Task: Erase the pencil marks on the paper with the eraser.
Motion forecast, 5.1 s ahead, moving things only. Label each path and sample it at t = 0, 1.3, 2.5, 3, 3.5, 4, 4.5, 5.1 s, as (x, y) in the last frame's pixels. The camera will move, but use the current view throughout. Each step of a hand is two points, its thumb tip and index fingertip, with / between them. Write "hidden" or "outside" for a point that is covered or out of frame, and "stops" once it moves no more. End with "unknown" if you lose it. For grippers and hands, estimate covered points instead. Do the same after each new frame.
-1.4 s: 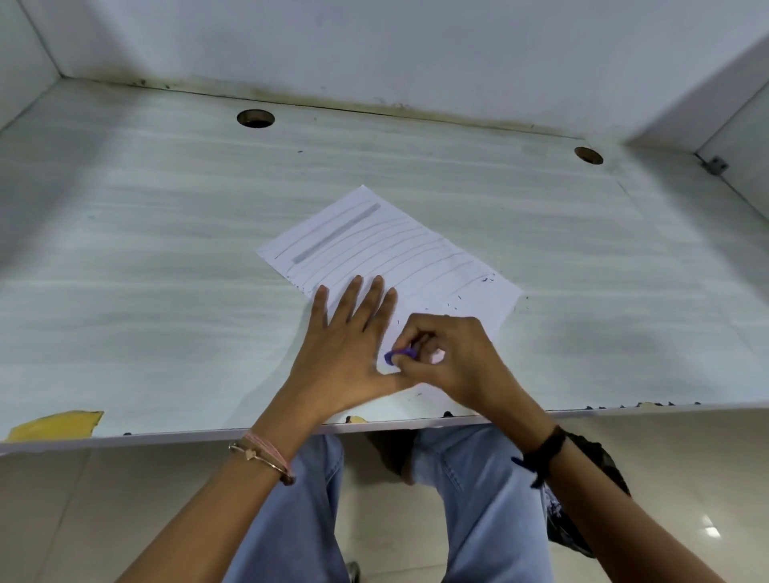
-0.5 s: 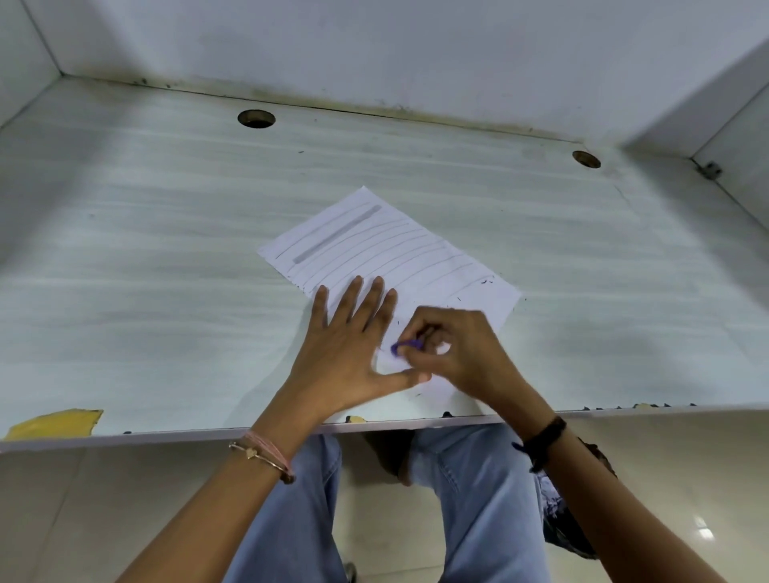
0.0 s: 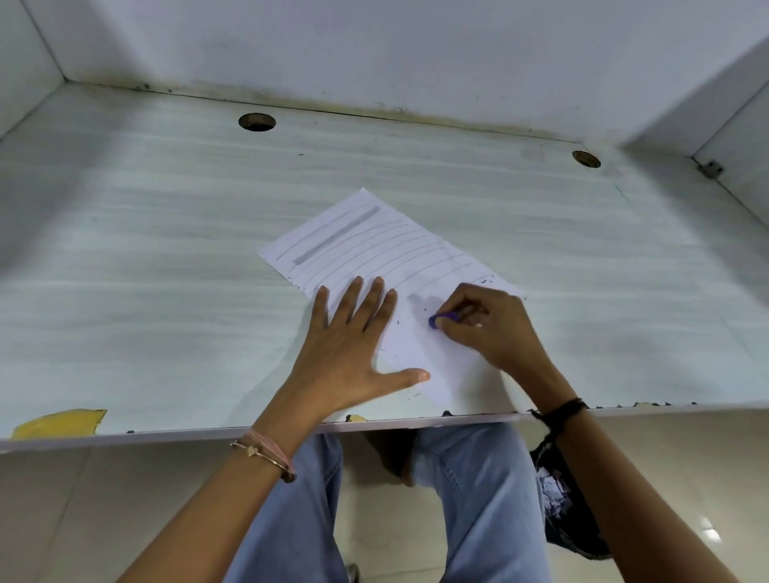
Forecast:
small purple eraser: (443, 320) (444, 323) (438, 331) (467, 299) (455, 312) (442, 323) (480, 294) (470, 303)
white paper sheet with pencil lines: (390, 290) (384, 303) stops
left hand: (425, 370)/(391, 281) (467, 358)/(438, 271) (467, 360)/(439, 272) (465, 358)/(439, 272) (465, 358)/(439, 271) (467, 359)/(439, 271) (480, 321)/(461, 270) (474, 330)/(467, 265)
right hand: (439, 326)/(443, 320) (446, 330)/(440, 324) (443, 343)/(435, 335) (465, 306)/(460, 301) (456, 322)/(450, 315) (445, 332)/(439, 325) (480, 300)/(477, 292) (471, 309)/(464, 301)

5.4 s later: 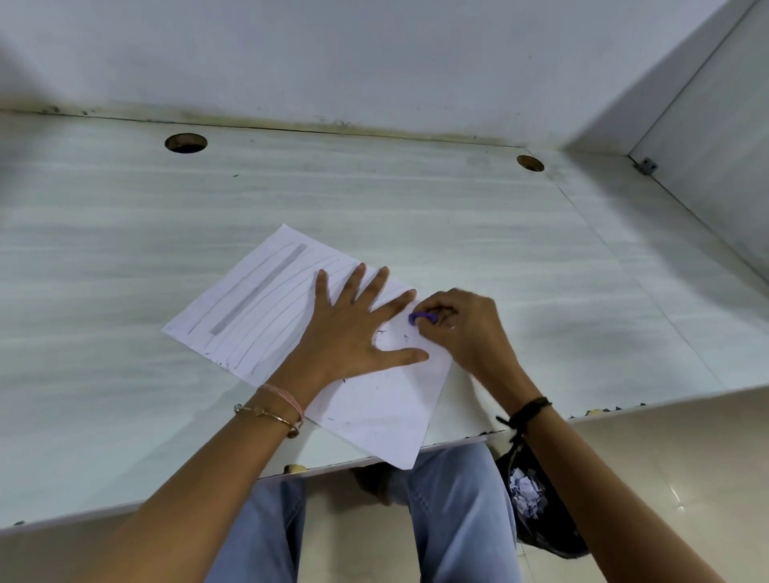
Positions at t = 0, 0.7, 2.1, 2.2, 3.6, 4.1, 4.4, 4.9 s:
small purple eraser: (422, 316) (445, 301) (388, 327) (380, 332) (331, 391) (348, 358) (352, 350) (367, 333)
white paper sheet with pencil lines: (324, 333) (324, 333) (337, 322) stops
left hand: (420, 354)/(412, 283) (420, 351)/(412, 283) (343, 372)/(334, 316) (345, 388)/(329, 309) (355, 405)/(331, 308) (362, 404)/(328, 307) stops
right hand: (423, 323)/(417, 317) (442, 308)/(436, 302) (387, 333)/(384, 330) (378, 338)/(373, 332) (331, 399)/(322, 395) (347, 368)/(338, 363) (351, 361)/(342, 354) (365, 344)/(358, 337)

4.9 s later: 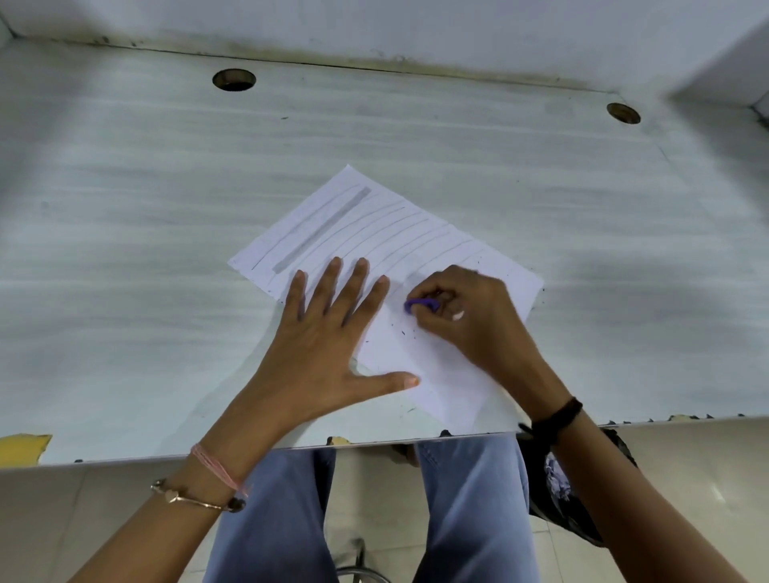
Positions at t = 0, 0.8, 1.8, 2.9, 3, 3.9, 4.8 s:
small purple eraser: (421, 304) (449, 285) (410, 315) (466, 269) (468, 269) (478, 263) (451, 279)
left hand: (413, 377)/(381, 270) (430, 336)/(414, 245) (428, 332)/(420, 250) (432, 324)/(422, 249) (442, 311)/(425, 250) (460, 315)/(455, 237) (461, 317)/(455, 238)
right hand: (417, 316)/(410, 308) (447, 294)/(443, 283) (414, 326)/(411, 316) (464, 274)/(473, 271) (464, 274)/(472, 271) (474, 269)/(476, 268) (456, 283)/(457, 282)

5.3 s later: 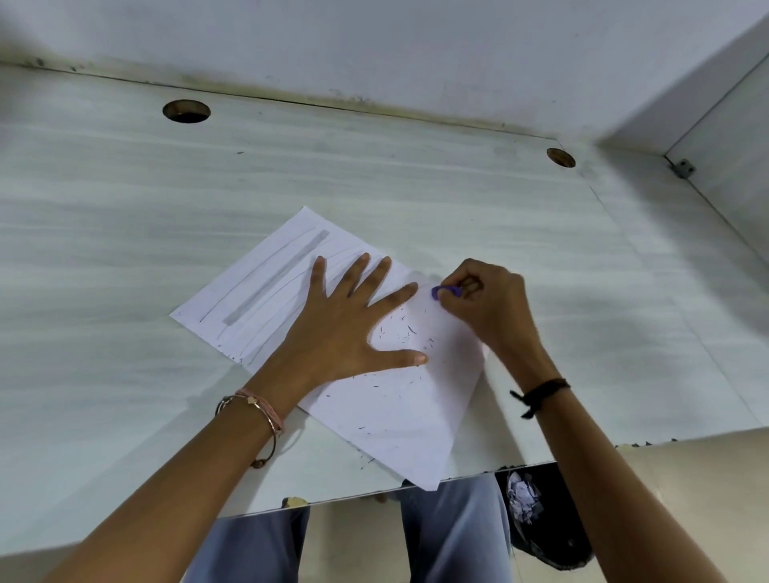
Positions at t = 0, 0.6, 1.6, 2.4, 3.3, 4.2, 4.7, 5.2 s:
small purple eraser: (446, 291) (405, 320) (397, 324) (329, 384) (339, 357) (325, 389) (334, 366) (350, 337)
left hand: (421, 355)/(414, 277) (420, 355)/(413, 275) (369, 277)/(381, 263) (355, 413)/(334, 303) (358, 405)/(330, 298) (352, 415)/(332, 301) (356, 409)/(330, 299) (359, 406)/(330, 300)
right hand: (445, 294)/(447, 293) (409, 325)/(412, 326) (391, 325)/(395, 316) (331, 390)/(322, 385) (338, 367)/(337, 365) (329, 395)/(327, 394) (335, 376)/(331, 373) (349, 346)/(349, 341)

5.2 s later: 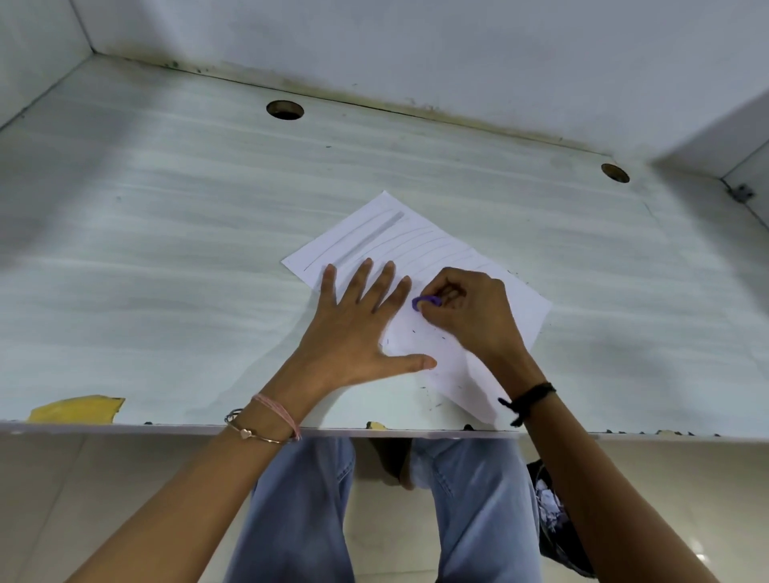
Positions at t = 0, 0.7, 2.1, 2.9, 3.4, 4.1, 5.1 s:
small purple eraser: (425, 302) (418, 318) (432, 311) (450, 290) (457, 284) (435, 305) (473, 298)
white paper sheet with pencil lines: (415, 295) (415, 295) (413, 302) (415, 303) (415, 303) (415, 303) (413, 321)
left hand: (429, 360)/(406, 272) (430, 360)/(407, 270) (447, 335)/(430, 263) (448, 333)/(431, 263) (447, 333)/(431, 263) (447, 335)/(432, 263) (478, 336)/(434, 280)
right hand: (423, 310)/(425, 305) (421, 327)/(417, 323) (430, 318)/(429, 315) (448, 300)/(441, 295) (457, 292)/(450, 287) (436, 313)/(430, 310) (469, 304)/(470, 299)

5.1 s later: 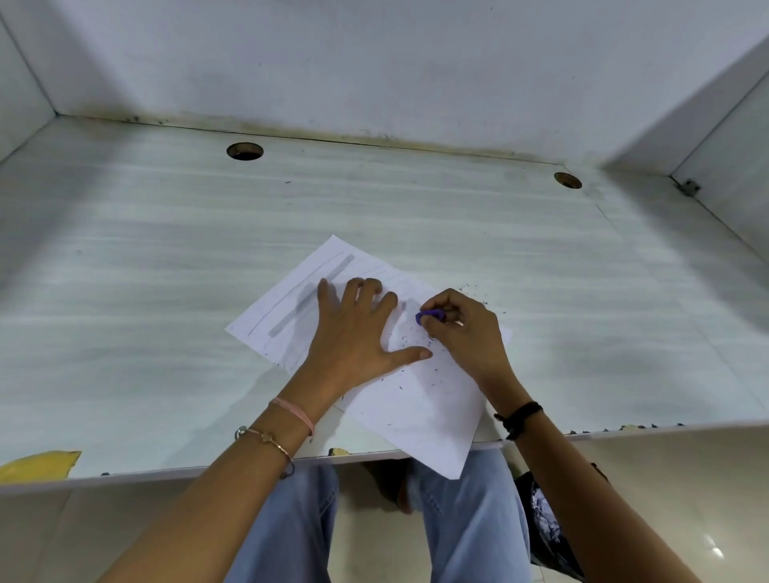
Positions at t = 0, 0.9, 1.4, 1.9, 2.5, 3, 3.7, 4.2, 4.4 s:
small purple eraser: (430, 315) (412, 321) (426, 305) (432, 301) (438, 298) (452, 294) (445, 289) (454, 296) (442, 298)
left hand: (433, 351)/(394, 301) (432, 349)/(405, 280) (431, 348)/(405, 278) (432, 349)/(406, 280) (431, 348)/(405, 278) (443, 331)/(427, 280) stops
right hand: (426, 321)/(427, 316) (413, 329)/(408, 327) (425, 312)/(420, 311) (431, 308)/(427, 305) (434, 305)/(432, 302) (449, 299)/(447, 295) (443, 297)/(440, 294) (450, 302)/(449, 302) (439, 305)/(436, 306)

